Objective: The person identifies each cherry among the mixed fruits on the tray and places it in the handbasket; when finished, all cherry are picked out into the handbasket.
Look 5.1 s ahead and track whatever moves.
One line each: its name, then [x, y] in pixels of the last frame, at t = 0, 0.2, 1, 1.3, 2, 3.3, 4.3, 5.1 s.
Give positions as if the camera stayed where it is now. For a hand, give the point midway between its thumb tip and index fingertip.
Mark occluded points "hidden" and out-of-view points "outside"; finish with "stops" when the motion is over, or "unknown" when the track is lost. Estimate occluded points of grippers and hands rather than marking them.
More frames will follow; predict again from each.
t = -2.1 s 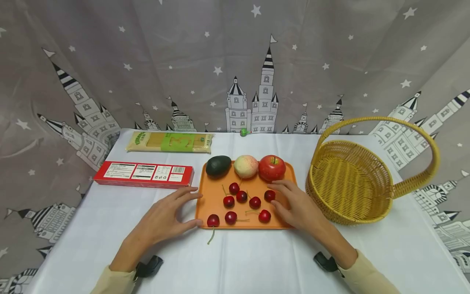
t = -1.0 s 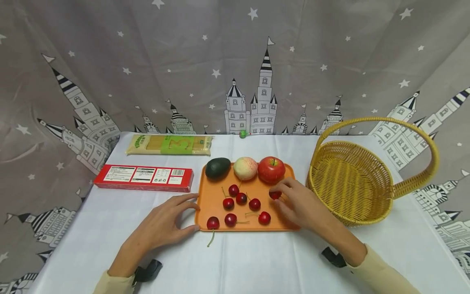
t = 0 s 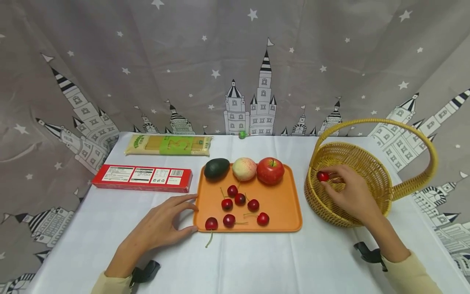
right hand: [313, 178] [317, 178] [314, 176] [314, 177] [316, 176] [265, 202] [254, 223] [259, 216]

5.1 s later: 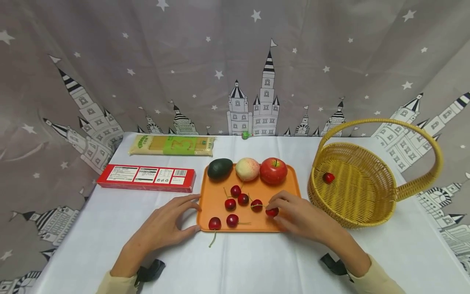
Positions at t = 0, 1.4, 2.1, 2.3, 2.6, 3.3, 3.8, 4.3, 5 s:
bright red cherry: [272, 212] [313, 185] [330, 180] [334, 178] [338, 176] stops
right hand: [262, 215] [303, 189] [320, 184] [324, 181] [328, 179] [330, 174] [328, 174] [330, 173] [324, 174]

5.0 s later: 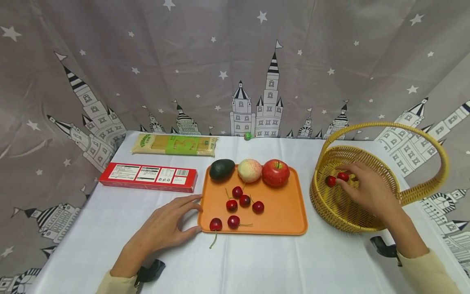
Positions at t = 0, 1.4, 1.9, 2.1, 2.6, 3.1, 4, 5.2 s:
dark red cherry: [258, 207] [258, 207] [258, 207] [258, 207] [257, 208] [258, 212] [269, 206] [319, 183]
right hand: [327, 177] [271, 193] [258, 202] [255, 207] [249, 213] [250, 217] [259, 212] [309, 187]

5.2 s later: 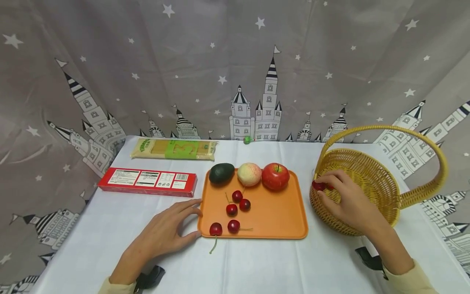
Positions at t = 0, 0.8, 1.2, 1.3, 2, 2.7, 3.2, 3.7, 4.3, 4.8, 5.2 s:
dark red cherry: [319, 185] [339, 181] [343, 179] [344, 179] [344, 184] [342, 187] hidden hidden [344, 188] stops
right hand: [309, 190] [331, 183] [334, 181] [334, 181] [332, 185] [331, 187] [330, 182] [309, 186] [276, 193] [255, 202] [243, 208]

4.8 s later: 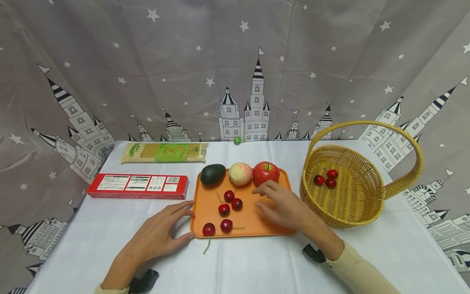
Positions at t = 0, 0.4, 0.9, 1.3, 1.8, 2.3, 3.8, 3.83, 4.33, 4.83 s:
dark red cherry: [237, 204] [237, 204] [237, 205] [237, 206] [240, 204] [254, 199] [315, 189] [318, 188] [327, 187] [321, 188]
right hand: [246, 201] [235, 207] [228, 208] [227, 210] [230, 209] [244, 204] [306, 192] [308, 192] [318, 190] [312, 190]

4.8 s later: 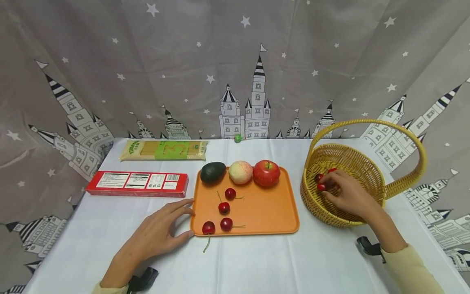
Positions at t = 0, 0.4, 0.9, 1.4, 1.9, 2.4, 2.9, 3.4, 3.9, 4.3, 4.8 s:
dark red cherry: [231, 194] [231, 194] [231, 194] [231, 194] [231, 194] [231, 194] [231, 194] [230, 196] [230, 197] [233, 200] [247, 195]
right hand: [312, 189] [310, 191] [310, 186] [303, 180] [275, 189] [248, 198] [230, 203] [221, 203] [220, 201] [222, 204] [234, 199]

